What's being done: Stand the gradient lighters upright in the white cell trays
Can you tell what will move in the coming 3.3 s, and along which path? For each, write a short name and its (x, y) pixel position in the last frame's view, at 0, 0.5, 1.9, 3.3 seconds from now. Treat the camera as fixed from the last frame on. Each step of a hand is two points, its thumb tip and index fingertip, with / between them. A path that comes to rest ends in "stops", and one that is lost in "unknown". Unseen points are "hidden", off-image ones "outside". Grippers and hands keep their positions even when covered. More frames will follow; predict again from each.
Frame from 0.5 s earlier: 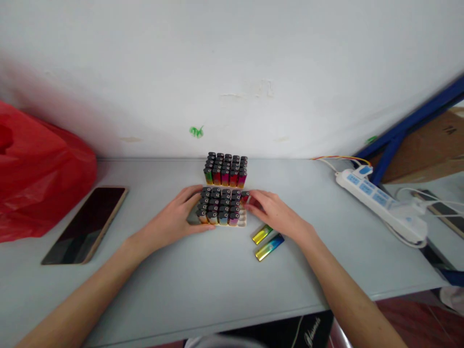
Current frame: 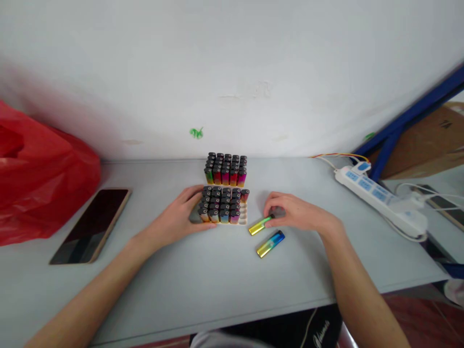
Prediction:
green-gold gradient lighter: (261, 225) (266, 190) (264, 197) (251, 197)
right hand: (265, 227)/(265, 220) (266, 190)/(265, 188) (249, 192)/(265, 207) (248, 196)/(251, 203)

